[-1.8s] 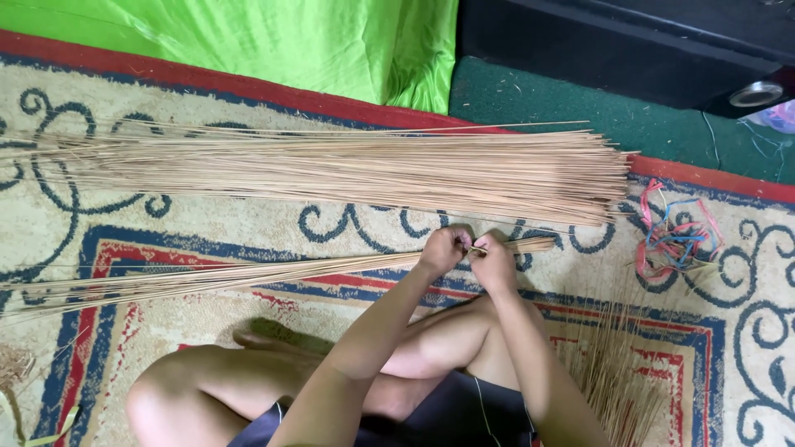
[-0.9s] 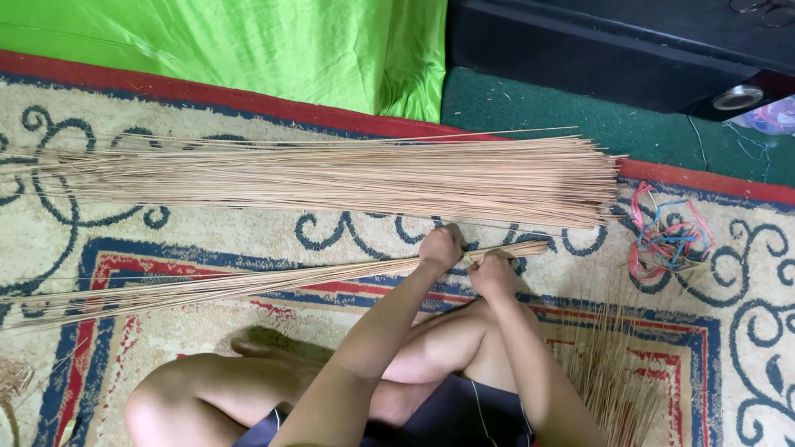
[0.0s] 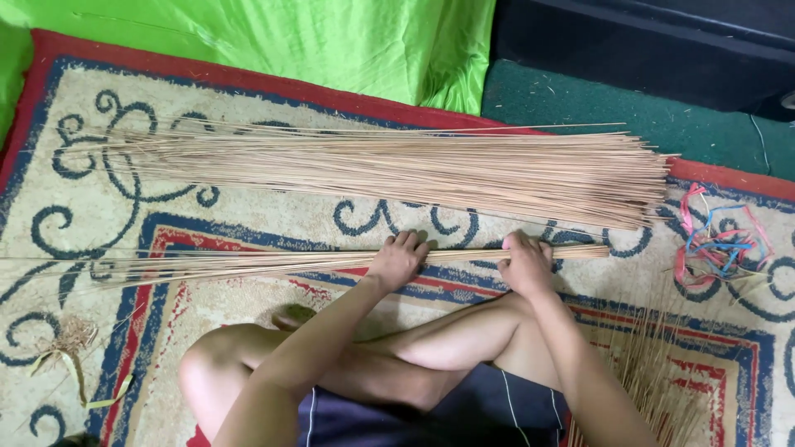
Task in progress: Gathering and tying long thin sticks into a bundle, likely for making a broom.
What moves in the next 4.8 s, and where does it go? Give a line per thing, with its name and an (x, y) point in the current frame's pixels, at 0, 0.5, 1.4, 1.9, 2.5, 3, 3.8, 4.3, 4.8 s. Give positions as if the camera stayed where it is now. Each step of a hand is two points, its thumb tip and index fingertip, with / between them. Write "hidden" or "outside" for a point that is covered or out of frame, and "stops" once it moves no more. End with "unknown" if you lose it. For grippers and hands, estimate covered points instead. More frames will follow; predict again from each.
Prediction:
small tied bundle of sticks: (342, 260) (371, 253) (461, 272) (482, 258) (469, 270) (434, 264) (410, 260) (389, 266) (373, 269)
left hand: (420, 263)/(420, 254) (347, 264)/(347, 258) (216, 247)/(222, 251) (175, 262)/(154, 216) (371, 263)/(379, 248) (318, 267)/(282, 281) (337, 268)/(334, 255) (332, 274)/(327, 265) (327, 282)/(322, 271)
right hand: (502, 261)/(506, 249) (533, 266)/(535, 257) (662, 297)/(678, 268) (678, 299)/(687, 277) (675, 296)/(676, 281) (603, 278)/(599, 258) (565, 275)/(567, 258) (563, 281)/(567, 275) (558, 288)/(558, 275)

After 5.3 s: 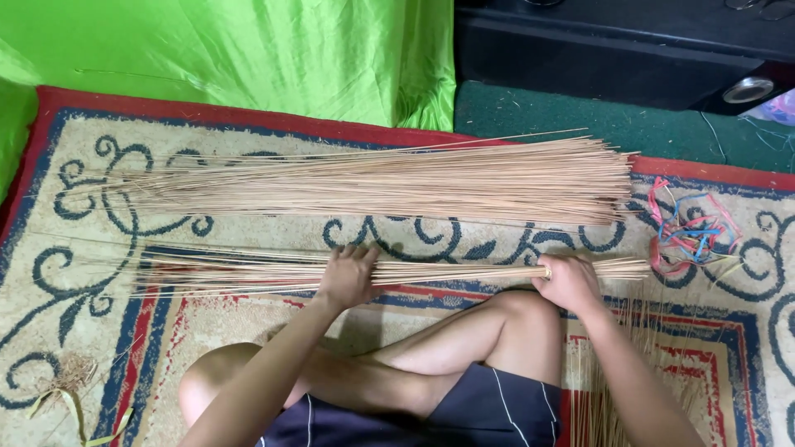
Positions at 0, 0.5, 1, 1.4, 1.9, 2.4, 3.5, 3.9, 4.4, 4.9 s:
small tied bundle of sticks: (385, 272) (369, 271) (350, 275) (320, 255) (319, 108) (496, 81) (601, 102) (588, 51) outside outside
left hand: (385, 295)/(378, 256) (373, 287)/(362, 277) (362, 291)/(357, 283) (384, 264)/(378, 267) (464, 310)/(460, 297) (546, 137)/(538, 172) (588, 187)/(563, 179) (566, 168)/(534, 60) (467, 103)/(445, 66) (416, 67)/(396, 43)
right hand: (535, 281)/(543, 278) (540, 273)/(545, 263) (535, 277)/(527, 262) (491, 272)/(482, 251) (512, 242)/(519, 243) (494, 230)/(494, 243) (504, 206)/(498, 203) (514, 179)/(507, 166) (499, 86)/(494, 83) outside

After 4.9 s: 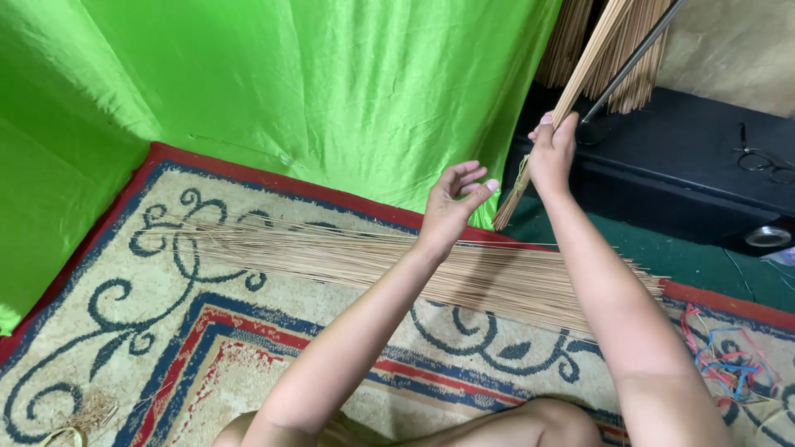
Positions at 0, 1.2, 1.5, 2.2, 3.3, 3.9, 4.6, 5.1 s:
small tied bundle of sticks: (575, 84) (523, 102) (540, 105) (534, 106) (535, 105) (575, 108) (535, 101) (511, 104)
left hand: (499, 183)/(478, 161) (430, 210)/(418, 199) (426, 215)/(417, 205) (427, 220)/(420, 213) (407, 219)/(409, 217) (404, 221)/(410, 220) (407, 228)/(414, 227) (399, 231)/(407, 230)
right hand: (551, 120)/(548, 119) (497, 131)/(520, 112) (527, 128)/(530, 117) (506, 141)/(530, 120) (523, 127)/(529, 119) (551, 140)/(558, 131) (520, 143)/(522, 134) (494, 158)/(494, 150)

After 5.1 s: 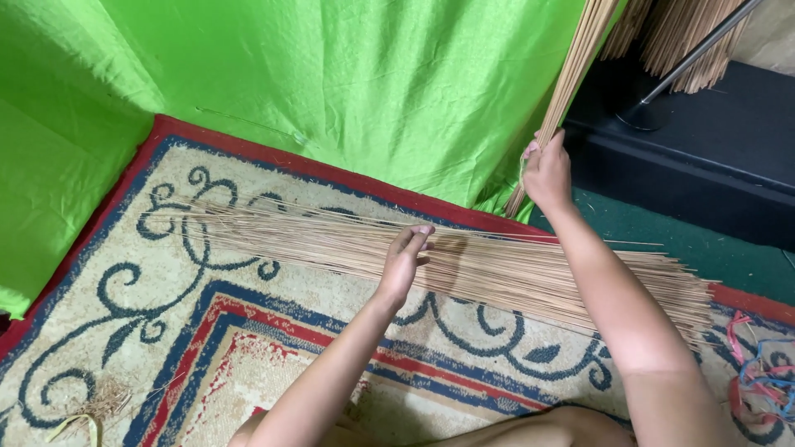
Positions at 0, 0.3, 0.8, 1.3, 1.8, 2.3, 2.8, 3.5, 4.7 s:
small tied bundle of sticks: (568, 84) (630, 77) (593, 58) (586, 67) (587, 76) (587, 108) stops
left hand: (426, 229)/(433, 227) (428, 233)/(434, 232) (433, 237)/(439, 235) (417, 237)/(424, 234) (423, 239)/(430, 237) (428, 241)/(434, 238) (428, 266)/(426, 262) (405, 396)/(393, 353) (398, 328)/(402, 310)
right hand: (536, 146)/(537, 136) (550, 155)/(554, 146) (533, 146)/(536, 140) (533, 144)/(556, 136) (531, 146)/(560, 127) (537, 155)/(572, 129) (552, 211)/(584, 185) (493, 373)/(501, 362) (509, 341)/(511, 333)

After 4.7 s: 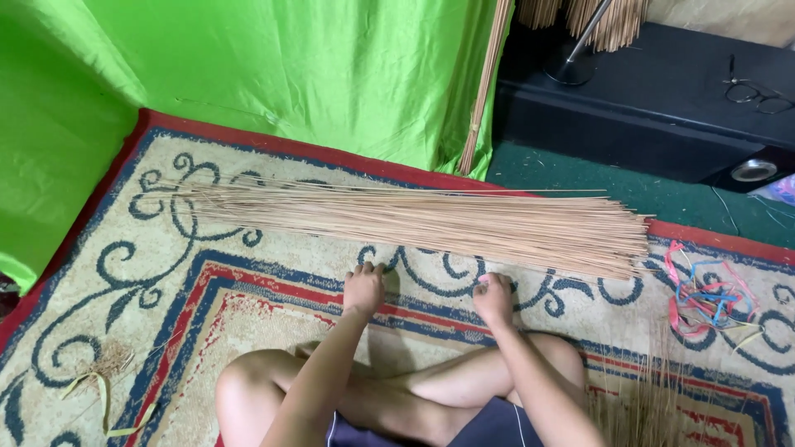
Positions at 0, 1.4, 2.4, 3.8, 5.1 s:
single thin stick: hidden (440, 263) (420, 298) stops
left hand: (378, 285)/(381, 270) (383, 254)/(388, 252) (337, 298)/(336, 300) (334, 293)/(337, 294) (319, 293)/(324, 295)
right hand: (478, 288)/(480, 282) (493, 279)/(492, 274) (500, 309)/(497, 302) (497, 307)/(492, 304) (505, 310)/(502, 304)

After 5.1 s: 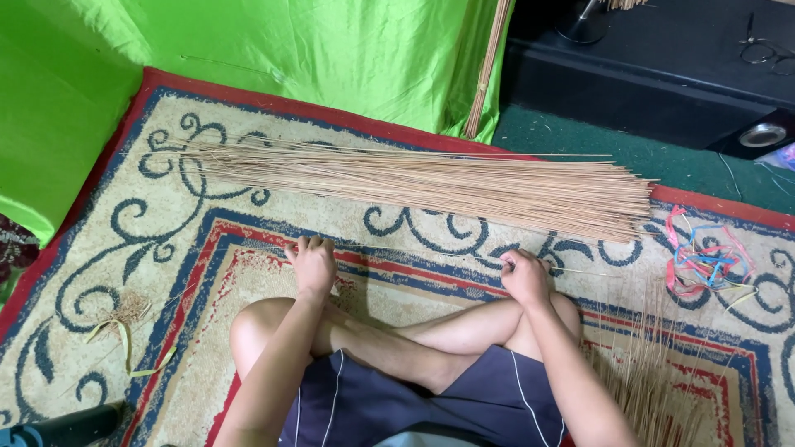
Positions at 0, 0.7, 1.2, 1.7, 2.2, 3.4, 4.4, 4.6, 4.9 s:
left hand: (325, 251)/(329, 253) (333, 254)/(336, 255) (333, 247)/(336, 244) (333, 250)/(339, 248) (347, 258)/(346, 256) (354, 258)/(356, 259) (359, 263)/(360, 260) (356, 256)/(358, 256) (359, 263)/(360, 260)

